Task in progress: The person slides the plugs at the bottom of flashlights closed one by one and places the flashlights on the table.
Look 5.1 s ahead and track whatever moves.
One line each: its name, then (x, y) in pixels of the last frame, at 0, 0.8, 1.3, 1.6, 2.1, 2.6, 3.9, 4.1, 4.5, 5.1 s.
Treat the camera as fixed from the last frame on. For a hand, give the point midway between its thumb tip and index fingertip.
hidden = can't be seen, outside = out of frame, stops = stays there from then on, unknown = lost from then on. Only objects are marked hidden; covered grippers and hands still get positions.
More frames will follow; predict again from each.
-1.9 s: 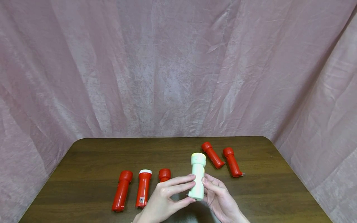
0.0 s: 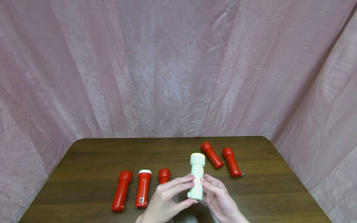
pale green flashlight: (196, 177) (199, 178) (196, 179) (196, 179) (193, 180) (190, 183) (184, 185) stops
left hand: (195, 191) (189, 168) (192, 159) (192, 161) (189, 164) (184, 169) (179, 173) stops
right hand: (196, 176) (198, 178) (195, 177) (193, 177) (191, 179) (186, 183) (181, 187) stops

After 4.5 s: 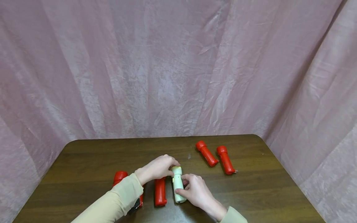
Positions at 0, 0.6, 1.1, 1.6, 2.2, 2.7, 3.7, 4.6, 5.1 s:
left hand: (175, 172) (174, 172) (175, 172) (178, 167) (183, 160) (190, 161) (198, 165) (205, 166) (205, 163)
right hand: (176, 186) (175, 187) (177, 184) (189, 173) (204, 155) (205, 147) (203, 155) stops

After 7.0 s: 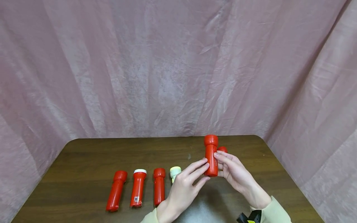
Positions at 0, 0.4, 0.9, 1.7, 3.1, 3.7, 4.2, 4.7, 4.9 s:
red flashlight: (211, 155) (210, 160) (208, 162) (208, 163) (205, 162) stops
left hand: (208, 172) (207, 176) (205, 177) stops
right hand: (210, 154) (209, 159) (206, 162) (205, 162) (205, 162) (203, 164) stops

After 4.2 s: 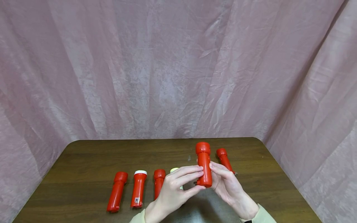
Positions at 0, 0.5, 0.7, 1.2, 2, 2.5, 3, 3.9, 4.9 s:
red flashlight: (204, 165) (204, 165) (204, 165) (203, 164) (202, 164) (202, 164) (202, 165) (202, 173) (201, 179)
left hand: (203, 179) (203, 180) (204, 180) (204, 179) (203, 179) (204, 179) (203, 181) (199, 172) (197, 163)
right hand: (203, 164) (202, 164) (203, 164) (203, 163) (202, 163) (202, 164) (203, 164) (201, 172) (198, 175)

